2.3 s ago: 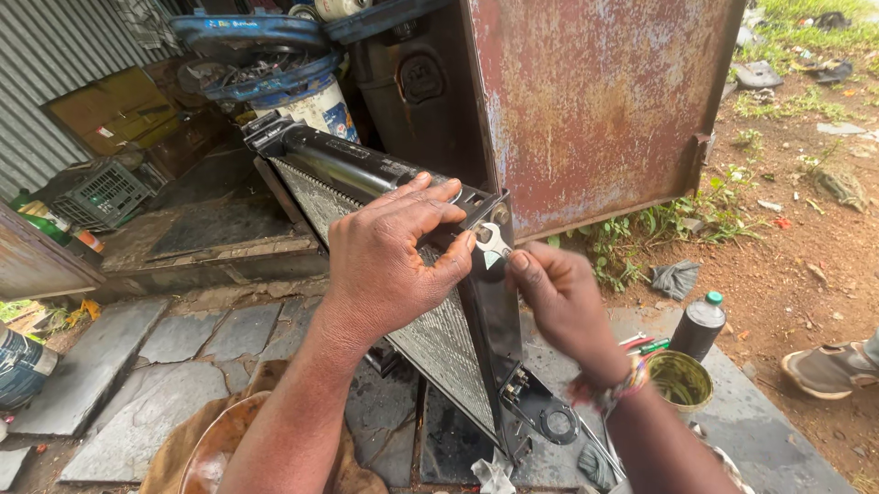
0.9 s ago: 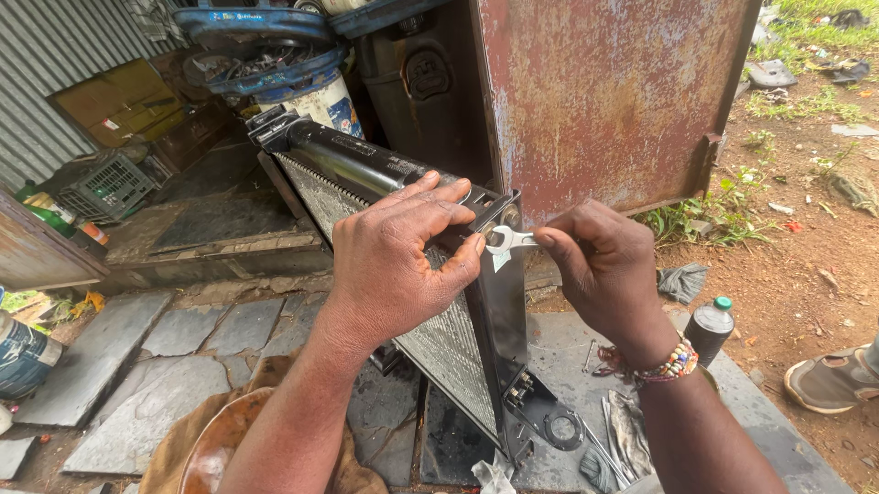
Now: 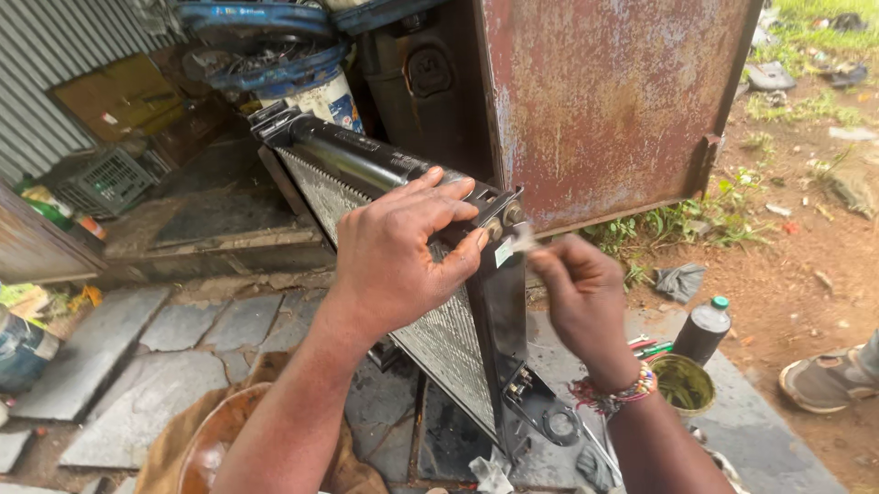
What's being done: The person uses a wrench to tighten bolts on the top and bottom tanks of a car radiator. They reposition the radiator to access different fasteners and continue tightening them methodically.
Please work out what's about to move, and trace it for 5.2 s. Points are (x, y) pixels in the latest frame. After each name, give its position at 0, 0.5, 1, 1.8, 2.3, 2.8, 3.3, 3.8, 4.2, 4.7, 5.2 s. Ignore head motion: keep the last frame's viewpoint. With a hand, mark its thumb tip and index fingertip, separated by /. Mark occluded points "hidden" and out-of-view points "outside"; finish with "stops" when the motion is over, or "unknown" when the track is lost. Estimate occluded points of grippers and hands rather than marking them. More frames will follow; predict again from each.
silver open-ended wrench: (534, 248) (519, 251) (528, 260) (509, 267) (524, 256) (518, 240) (512, 260) (533, 244) (525, 246) (531, 243) (554, 241)
black-framed car radiator: (415, 276) (419, 279) (424, 267) (423, 274) (421, 283) (427, 268) (421, 271) (415, 271) (417, 267) (421, 252) (423, 276)
right hand: (534, 256)/(534, 272) (519, 259)/(525, 272) (523, 262)/(523, 268) (505, 278)/(498, 286) (529, 266)/(518, 293) (510, 250)/(520, 258) (503, 263)/(508, 283) (538, 243)/(528, 256) (516, 244)/(531, 258) (518, 235)/(525, 254) (548, 252)/(537, 252)

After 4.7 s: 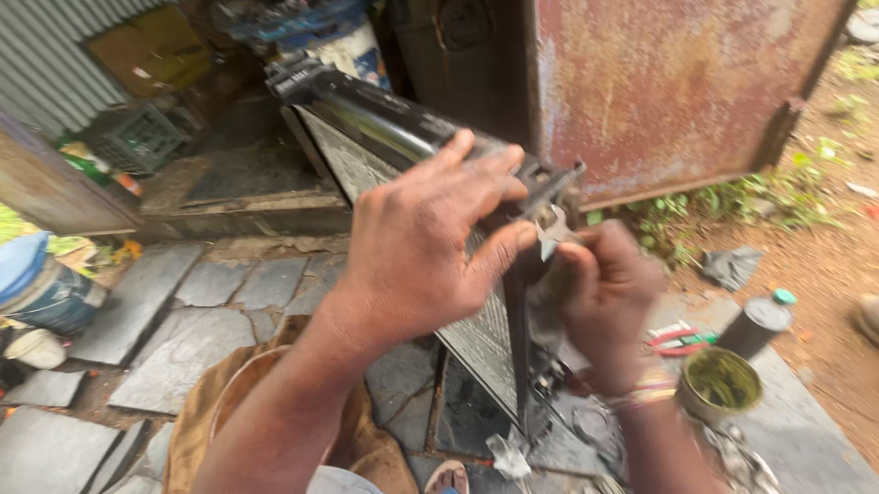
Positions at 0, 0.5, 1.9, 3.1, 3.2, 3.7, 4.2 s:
silver open-ended wrench: (570, 240) (597, 238) (563, 267) (562, 243) (561, 247) (611, 227) (583, 235)
black-framed car radiator: (439, 250) (442, 277) (464, 281) (453, 270) stops
left hand: (524, 242)/(510, 201) (516, 242)/(507, 205) (550, 246)/(533, 207) (516, 253)/(527, 177) (519, 259)/(529, 179) (525, 253)/(528, 172) (507, 258)/(517, 176)
right hand: (555, 231)/(561, 252) (590, 251)/(576, 249) (558, 250)/(554, 267) (564, 267)/(551, 277) (564, 276)/(549, 286) (617, 229)/(596, 221) (586, 239)/(577, 233)

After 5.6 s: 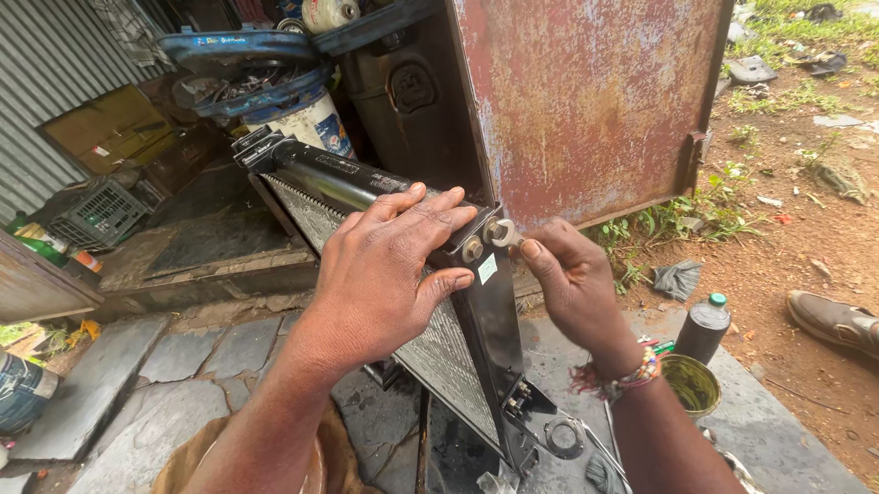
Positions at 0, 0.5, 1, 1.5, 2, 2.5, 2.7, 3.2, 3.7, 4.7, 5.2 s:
silver open-ended wrench: (522, 243) (518, 247) (506, 265) (525, 241) (522, 246) (524, 252) (529, 252) (534, 266) (500, 273) (502, 280) (542, 237)
black-framed car radiator: (407, 294) (413, 281) (407, 292) (409, 288) (416, 279) (424, 268) (426, 264) (405, 288) stops
left hand: (469, 283)/(467, 208) (476, 300)/(470, 204) (481, 304)/(475, 209) (479, 300)/(475, 203) (480, 299)/(477, 204) (486, 293)/(481, 199) (488, 292)/(484, 198) (480, 294)/(480, 201) (479, 293)/(479, 197) (471, 302)/(477, 198) (474, 306)/(479, 196)
right hand: (523, 246)/(516, 252) (513, 253)/(522, 265) (507, 278)/(498, 290) (528, 242)/(524, 245) (514, 253)/(516, 261) (513, 259)/(521, 266) (516, 251)/(521, 258) (543, 267)/(533, 292) (509, 280)/(501, 308) (515, 287)/(503, 315) (550, 234)/(536, 241)

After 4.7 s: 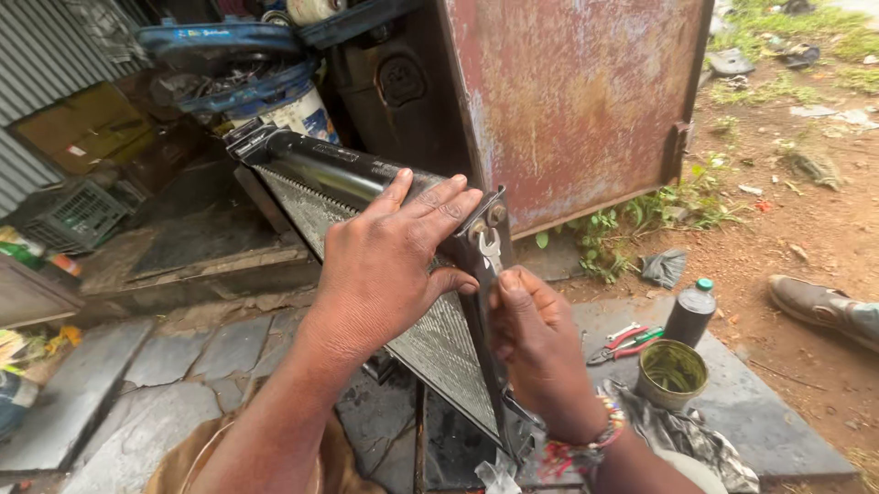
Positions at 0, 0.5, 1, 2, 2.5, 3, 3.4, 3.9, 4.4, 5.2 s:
silver open-ended wrench: (499, 270) (537, 227) (522, 226) (501, 240) (519, 252) (504, 239) (503, 247) (496, 257) (531, 226) (512, 227)
black-framed car radiator: (404, 285) (401, 280) (403, 276) (397, 264) (396, 284) (399, 280) (402, 272) (401, 264) (399, 282) (404, 248)
left hand: (470, 292)/(474, 188) (473, 296)/(476, 186) (473, 302)/(476, 190) (467, 297)/(469, 185) (467, 301)/(468, 193) (467, 301)/(469, 193) (467, 300)/(469, 194) (464, 296)/(470, 187) (472, 301)/(479, 187) (480, 281)/(481, 172)
right hand: (512, 276)/(500, 304) (545, 224)/(531, 231) (517, 229)/(524, 230) (504, 239)/(503, 251) (522, 257)/(505, 246) (505, 241)/(507, 234) (490, 254)/(507, 250) (492, 250)/(501, 262) (534, 217)/(543, 240) (518, 239)/(522, 254)

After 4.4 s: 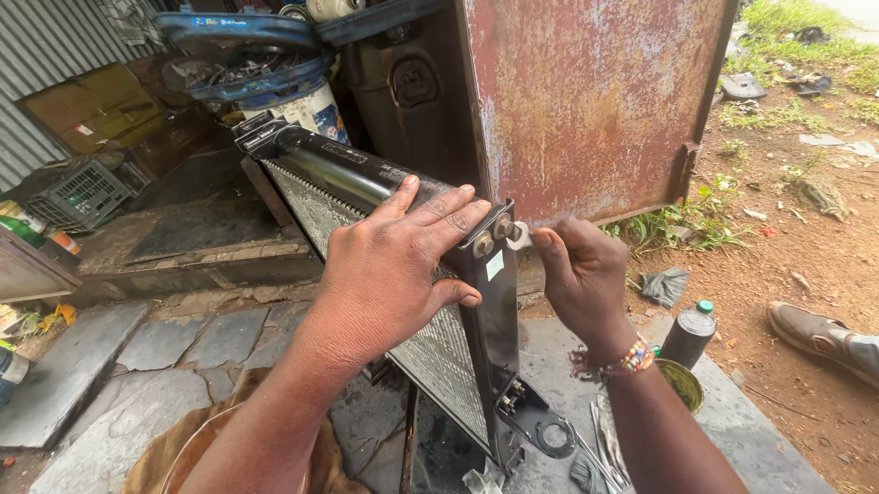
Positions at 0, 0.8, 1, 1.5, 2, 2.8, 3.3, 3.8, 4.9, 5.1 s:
silver open-ended wrench: (536, 237) (517, 237) (517, 247) (517, 251) (515, 262) (540, 243) (527, 255) (518, 267) stops
black-framed car radiator: (405, 284) (412, 252) (403, 278) (403, 287) (414, 268) (393, 293) (417, 269) (415, 280) (418, 276) (418, 267)
left hand: (475, 307)/(489, 197) (484, 288)/(492, 182) (475, 308)/(486, 200) (473, 306)/(482, 204) (477, 301)/(488, 200) (468, 316)/(487, 203) (476, 305)/(484, 205) (482, 309)/(493, 194) (484, 304)/(492, 200) (483, 300)/(495, 195)
right hand: (540, 228)/(547, 251) (523, 249)/(525, 264) (523, 249)/(519, 261) (515, 250)/(528, 272) (512, 264)/(514, 276) (548, 243)/(545, 265) (524, 256)/(522, 272) (523, 265)/(516, 277) (510, 272)/(515, 286) (522, 275)/(525, 293)

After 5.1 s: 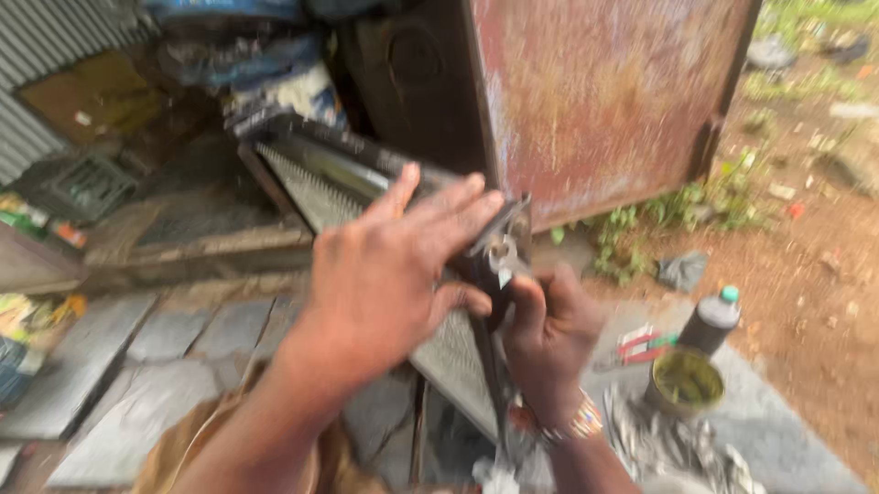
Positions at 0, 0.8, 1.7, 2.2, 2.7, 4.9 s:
silver open-ended wrench: (522, 272) (542, 256) (532, 285) (574, 269) (587, 223) hidden
black-framed car radiator: (412, 279) (406, 304) (405, 312) (380, 323) (378, 329) (391, 272)
left hand: (484, 314)/(498, 198) (485, 332)/(497, 209) (500, 336)/(513, 201) (479, 315)/(479, 195) (449, 274)/(452, 168) unknown
right hand: (528, 282)/(530, 300) (549, 257)/(541, 272) (526, 274)/(518, 289) (568, 291)/(558, 318) (572, 238)/(540, 215) (516, 242)/(501, 242)

